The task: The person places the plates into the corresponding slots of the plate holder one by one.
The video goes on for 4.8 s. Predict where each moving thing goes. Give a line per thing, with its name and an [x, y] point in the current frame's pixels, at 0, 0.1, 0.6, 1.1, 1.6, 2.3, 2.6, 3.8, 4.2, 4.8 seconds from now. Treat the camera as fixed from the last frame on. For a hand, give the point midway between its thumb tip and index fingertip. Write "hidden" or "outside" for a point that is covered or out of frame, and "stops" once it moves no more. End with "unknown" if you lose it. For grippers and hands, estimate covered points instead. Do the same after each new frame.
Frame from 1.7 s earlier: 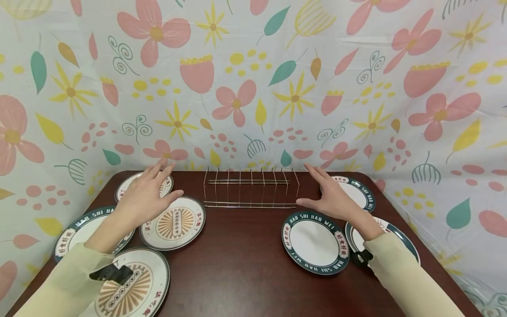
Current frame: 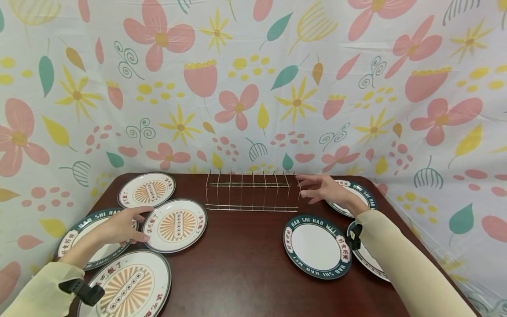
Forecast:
white plate with orange sunburst: [176, 225] [176, 225] [176, 226] [178, 224] [178, 224] [178, 224] [177, 227] [175, 186] [190, 174] [193, 171]
left hand: [159, 224] [159, 223] [161, 223] [162, 220] [164, 216] [169, 216] [169, 219] [168, 183] [185, 169] [189, 163]

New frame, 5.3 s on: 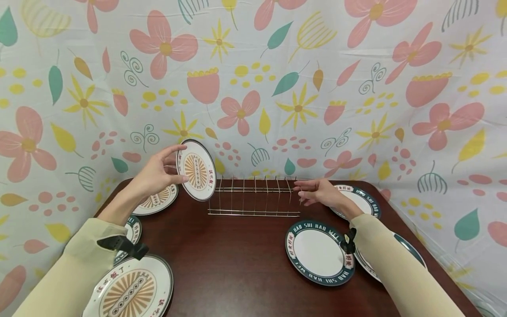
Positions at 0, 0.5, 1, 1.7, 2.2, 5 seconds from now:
white plate with orange sunburst: [196, 170] [205, 171] [211, 178] stops
white plate with orange sunburst: [128, 294] [128, 294] [128, 294] [128, 294] [128, 294] [156, 279]
left hand: [196, 162] [209, 162] [218, 168] [221, 174] [220, 172] [139, 275]

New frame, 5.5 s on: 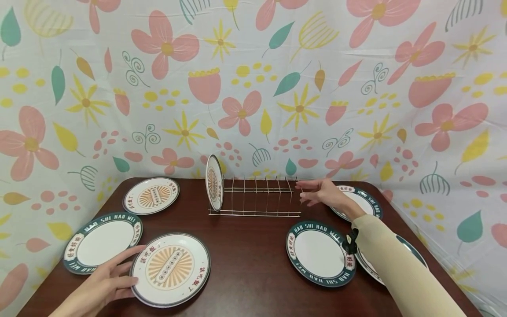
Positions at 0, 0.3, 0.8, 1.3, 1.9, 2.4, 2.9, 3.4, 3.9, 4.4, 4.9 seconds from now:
white plate with orange sunburst: [170, 269] [174, 267] [177, 263] [187, 256] [201, 239] [212, 193] [215, 184] [227, 209] [234, 214] [221, 186] [223, 181]
left hand: [153, 262] [158, 261] [164, 255] [168, 244] [182, 226] [200, 183] [205, 172] [207, 193] [219, 201] [212, 176] [218, 166]

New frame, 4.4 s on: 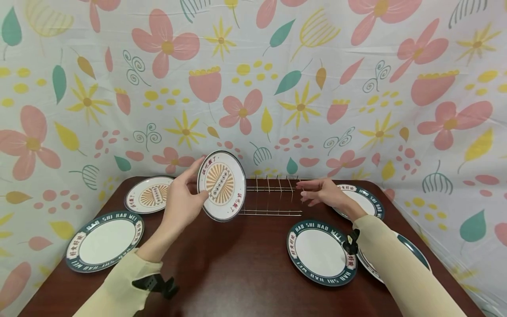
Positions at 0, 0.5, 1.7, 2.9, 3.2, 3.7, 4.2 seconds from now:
white plate with orange sunburst: [222, 185] [225, 180] [228, 176] [231, 182] [229, 181] [226, 181] [226, 177]
left hand: [212, 175] [218, 165] [231, 159] [239, 170] [236, 174] [233, 174] [249, 189]

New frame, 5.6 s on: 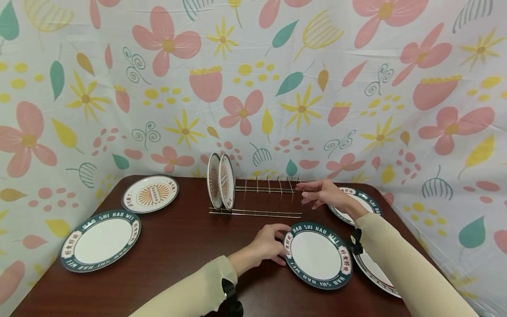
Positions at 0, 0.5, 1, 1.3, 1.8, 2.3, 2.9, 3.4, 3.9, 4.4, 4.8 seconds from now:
white plate with dark teal rim: [318, 255] [315, 252] [308, 251] [304, 251] [292, 248] [263, 212] [239, 182] [234, 178] [238, 181] [242, 186] [243, 185]
left hand: [299, 242] [299, 239] [296, 231] [293, 230] [286, 224] [261, 196] [244, 168] [242, 162] [249, 165] [257, 171] [255, 169]

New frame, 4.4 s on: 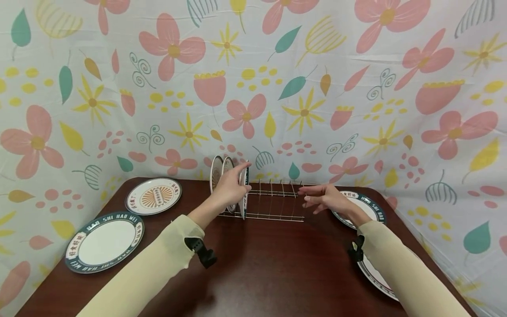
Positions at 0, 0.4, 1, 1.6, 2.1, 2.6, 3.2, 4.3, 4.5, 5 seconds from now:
white plate with dark teal rim: [105, 241] [105, 241] [105, 241] [105, 241] [105, 241] [105, 241] [105, 241] [108, 247] [118, 250] [159, 258]
left hand: [259, 174] [258, 172] [252, 174] [247, 180] [249, 185] [217, 209] [101, 240] [86, 260] [94, 261] [136, 259]

